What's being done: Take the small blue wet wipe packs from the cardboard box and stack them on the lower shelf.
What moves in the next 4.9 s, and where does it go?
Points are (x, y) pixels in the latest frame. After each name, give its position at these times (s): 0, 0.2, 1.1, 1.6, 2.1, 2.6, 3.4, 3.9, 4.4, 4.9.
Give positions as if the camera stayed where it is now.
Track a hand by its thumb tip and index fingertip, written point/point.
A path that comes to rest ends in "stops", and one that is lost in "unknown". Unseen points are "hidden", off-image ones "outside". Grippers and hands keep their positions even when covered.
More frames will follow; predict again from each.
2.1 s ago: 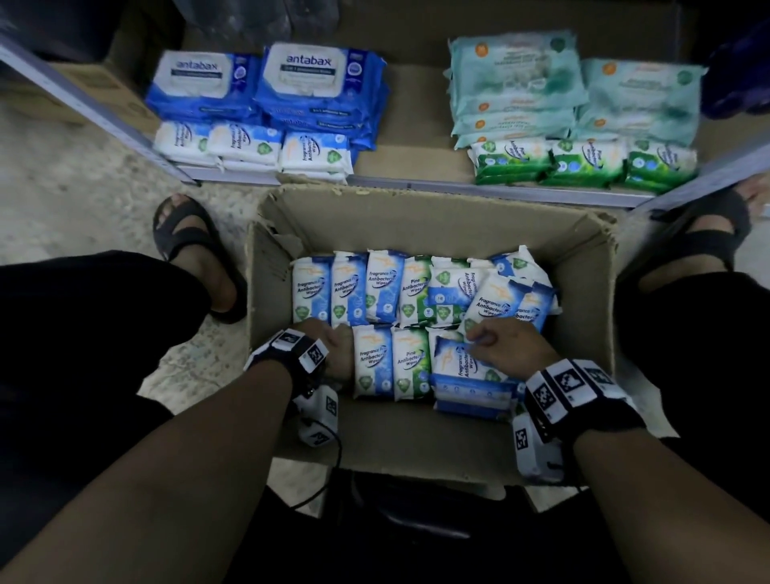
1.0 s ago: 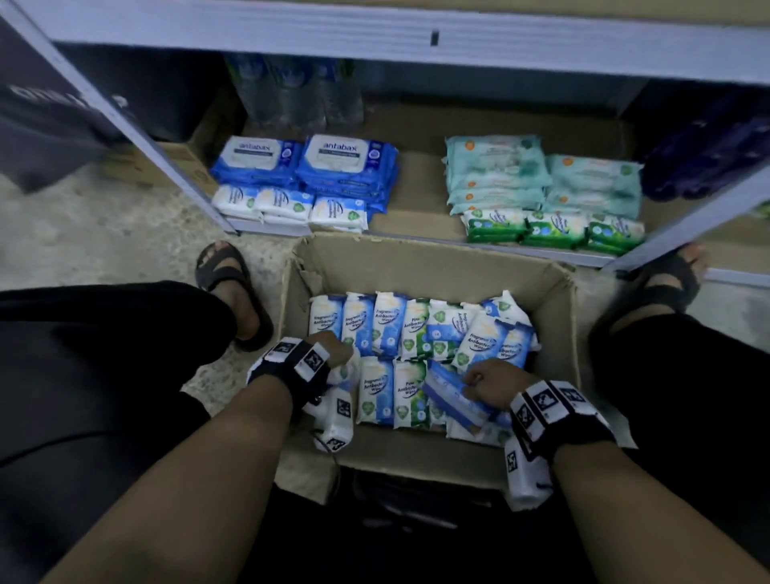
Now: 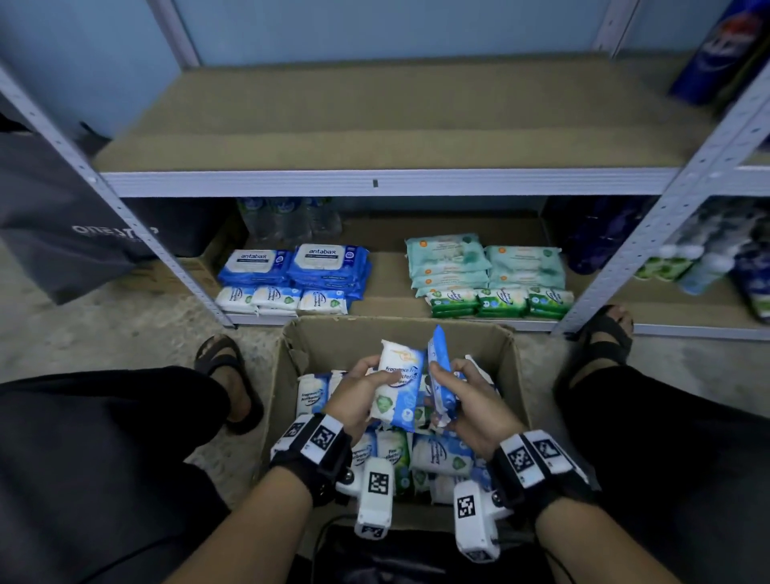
small blue wet wipe pack: (397, 384) (395, 382) (383, 378) (402, 381) (407, 392) (400, 405) hidden hidden hidden hidden
small blue wet wipe pack: (440, 374) (424, 369) (439, 368) (413, 412) (410, 427) (406, 434) (330, 463) (337, 458) (331, 441) (331, 441)
left hand: (402, 378)/(397, 363) (401, 383)/(396, 365) (381, 372)/(376, 365) (390, 397)/(395, 386) (415, 423)/(409, 405) (415, 424)/(403, 413) (325, 463)/(309, 449) (338, 452)/(327, 450) (396, 431)/(383, 424) (439, 455)/(424, 455)
right hand: (429, 366)/(440, 374) (429, 384)/(425, 370) (444, 388)/(452, 365) (425, 412)/(430, 388) (419, 415)/(426, 384) (411, 420)/(412, 395) (435, 429)/(439, 423) (438, 430)/(439, 421) (461, 406)/(461, 387) (461, 408)/(463, 381)

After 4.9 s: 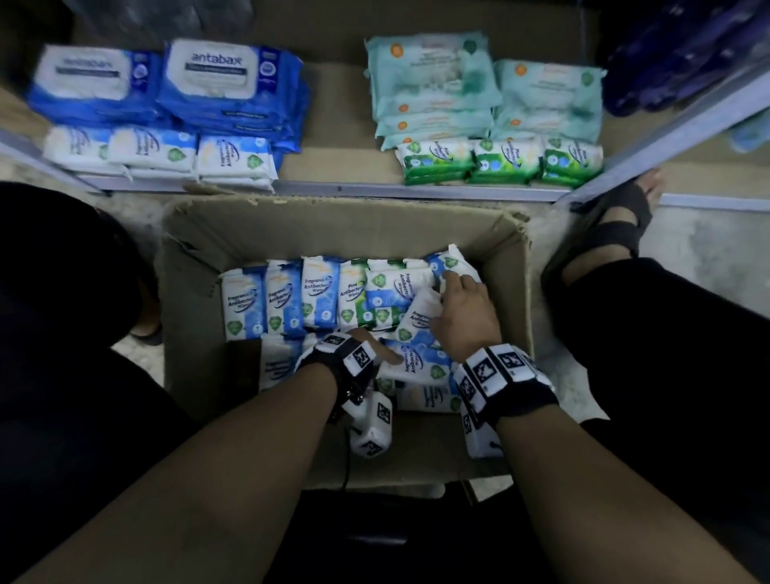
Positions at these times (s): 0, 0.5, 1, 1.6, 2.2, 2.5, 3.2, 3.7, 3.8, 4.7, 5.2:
small blue wet wipe pack: (415, 362) (401, 329) (335, 322) (293, 326) (235, 342) hidden hidden hidden hidden hidden hidden
small blue wet wipe pack: (421, 317) (422, 295) (429, 323) (329, 340) (266, 348) (262, 372) (266, 389) (269, 390) (274, 393) hidden hidden
left hand: (409, 367)/(390, 363) (388, 330)/(381, 306) (340, 284)/(336, 279) (332, 371)/(315, 307) (267, 373)/(259, 334) (153, 315)/(146, 295) (177, 311)/(179, 286) (180, 310)/(183, 285) (180, 310)/(182, 286) (311, 323)/(316, 311) (376, 336)/(366, 307)
right hand: (439, 317)/(444, 281) (440, 314)/(441, 302) (446, 315)/(453, 311) (346, 322)/(356, 317) (272, 346)/(260, 299) (257, 357)/(255, 322) (234, 354)/(230, 340) (254, 370)/(251, 361) (279, 387)/(270, 378) (405, 333)/(399, 334) (443, 386)/(441, 373)

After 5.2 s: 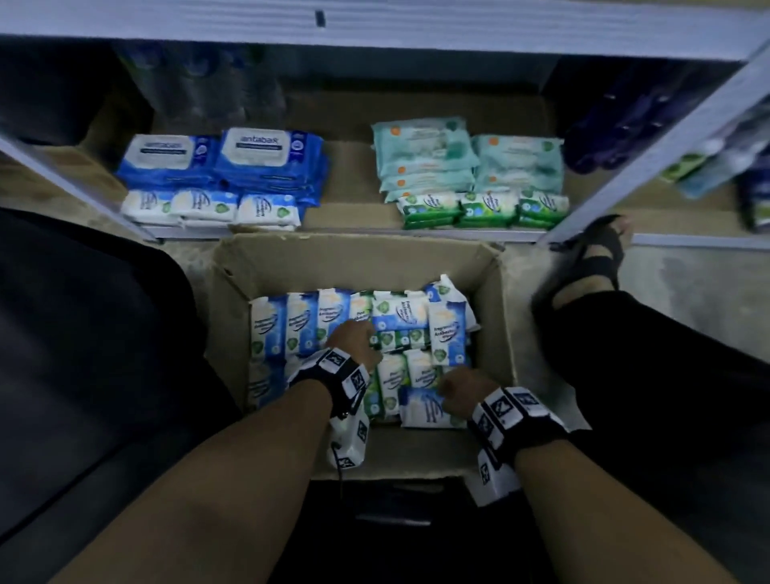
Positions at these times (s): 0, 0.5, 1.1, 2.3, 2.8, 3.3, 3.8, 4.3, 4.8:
small blue wet wipe pack: (399, 313) (408, 312) (385, 329) (321, 321) hidden hidden hidden hidden hidden
small blue wet wipe pack: (430, 408) (427, 408) (422, 371) (339, 337) (311, 336) (285, 317) (285, 311) (292, 311) (292, 311)
left hand: (381, 352)/(372, 329) (402, 313)/(393, 291) (389, 335)/(373, 336) (334, 326)/(330, 323) (218, 310)/(220, 293) (221, 309)/(212, 282) (230, 310)/(220, 284) (220, 298)/(193, 272) (343, 313)/(334, 293)
right hand: (440, 395)/(439, 387) (446, 404)/(443, 397) (430, 372)/(441, 362) (347, 352)/(349, 334) (320, 341)/(330, 348) (294, 320)/(309, 330) (291, 316)/(309, 312) (326, 321)/(341, 316) (415, 328)/(426, 319)

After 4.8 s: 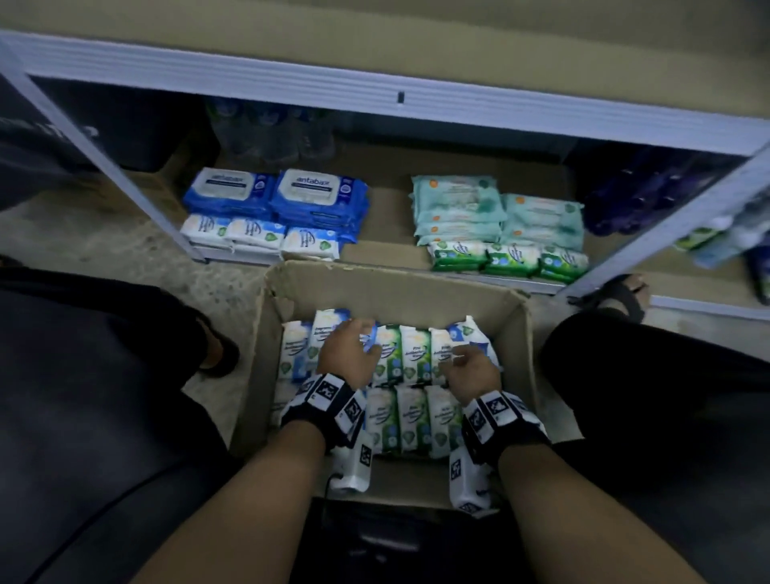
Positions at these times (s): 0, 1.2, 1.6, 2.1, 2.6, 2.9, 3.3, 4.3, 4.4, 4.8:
small blue wet wipe pack: hidden (444, 370) (423, 358) (388, 355) (377, 349) (404, 357) (407, 366) (366, 387) (356, 394) (330, 411)
small blue wet wipe pack: (467, 332) (463, 346) (460, 348) (455, 354) (439, 360) (450, 362) (422, 388) hidden hidden hidden
left hand: (378, 341)/(370, 322) (450, 366)/(440, 369) (430, 345)/(413, 352) (399, 338)/(381, 339) (378, 357)/(365, 348) (405, 362)/(405, 352) (405, 366)/(403, 356) (325, 339)/(323, 325) (279, 323)/(272, 304) (258, 329)/(260, 308)
right hand: (441, 364)/(451, 356) (466, 367)/(472, 360) (473, 351)/(469, 355) (446, 361)/(461, 351) (439, 379)/(454, 361) (466, 351)/(460, 362) (445, 365)/(434, 366) (376, 389)/(384, 368) (359, 393)/(369, 368) (321, 401)/(332, 378)

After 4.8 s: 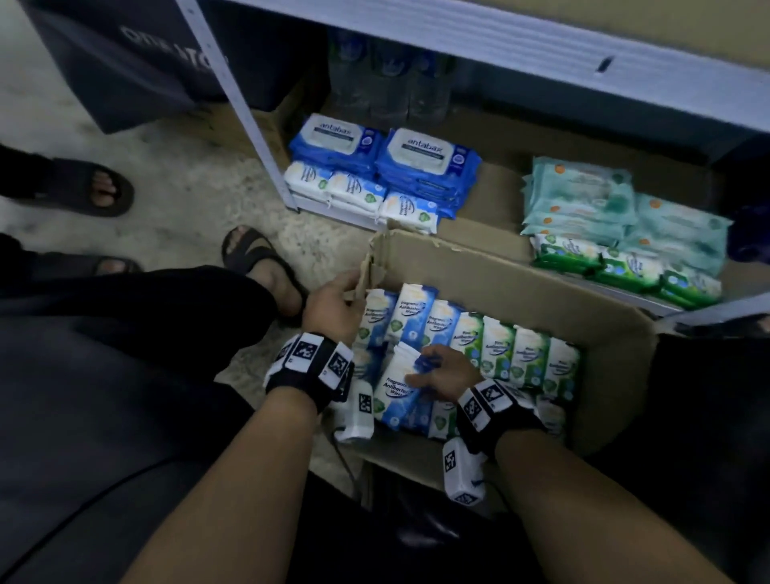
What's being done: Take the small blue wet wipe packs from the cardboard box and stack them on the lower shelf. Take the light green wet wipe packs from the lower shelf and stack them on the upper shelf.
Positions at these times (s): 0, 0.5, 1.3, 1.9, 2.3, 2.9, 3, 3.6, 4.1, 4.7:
small blue wet wipe pack: (401, 385) (395, 392) (393, 386) (416, 381) stops
open cardboard box: (487, 367) (487, 367) (487, 367) (487, 367) (483, 382) (496, 386) (509, 389) (525, 393) (526, 370) (526, 370)
left hand: (361, 294)/(363, 273) (373, 298)/(371, 275) (366, 303)/(364, 276) (362, 297)/(358, 272) (371, 311)/(363, 278) (401, 319)/(402, 317) (420, 322)/(438, 320) (508, 265)/(493, 244) (627, 220)/(580, 186) (580, 203)/(566, 194)
right hand: (406, 378)/(417, 357) (393, 377)/(412, 363) (399, 377)/(426, 362) (427, 361)/(448, 357) (642, 340)/(647, 330) (668, 429)/(654, 424) (686, 434)/(672, 429) (756, 385)/outside (730, 245)/(756, 231) (621, 208)/(646, 198)

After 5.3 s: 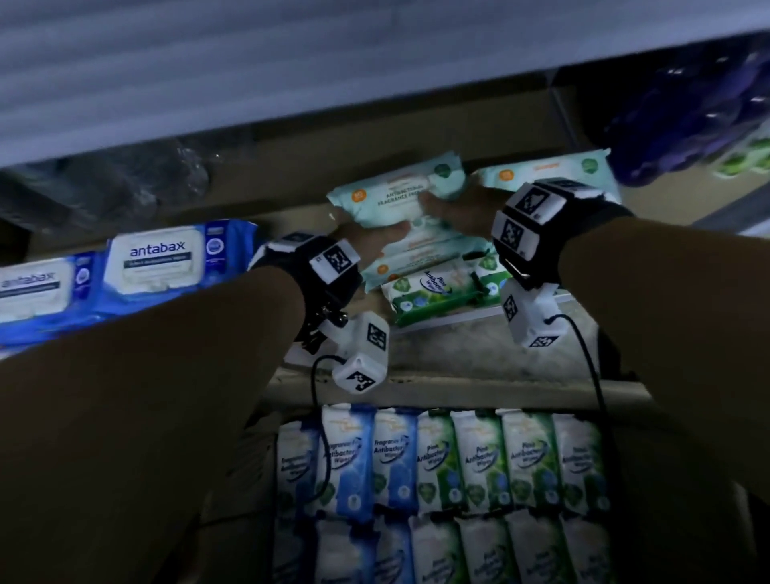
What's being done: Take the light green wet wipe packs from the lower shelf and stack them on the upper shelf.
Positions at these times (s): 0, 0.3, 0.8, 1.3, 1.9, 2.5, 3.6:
stack of light green wet wipe packs: (405, 217) (407, 215) (400, 193) (529, 317) hidden hidden hidden
left hand: (424, 216)/(393, 226) (413, 219)/(379, 221) (399, 187)/(369, 189) (501, 349)/(459, 245) unknown
right hand: (407, 188)/(442, 199) (406, 188)/(444, 190) (423, 169)/(442, 163) (658, 368)/(609, 291) unknown

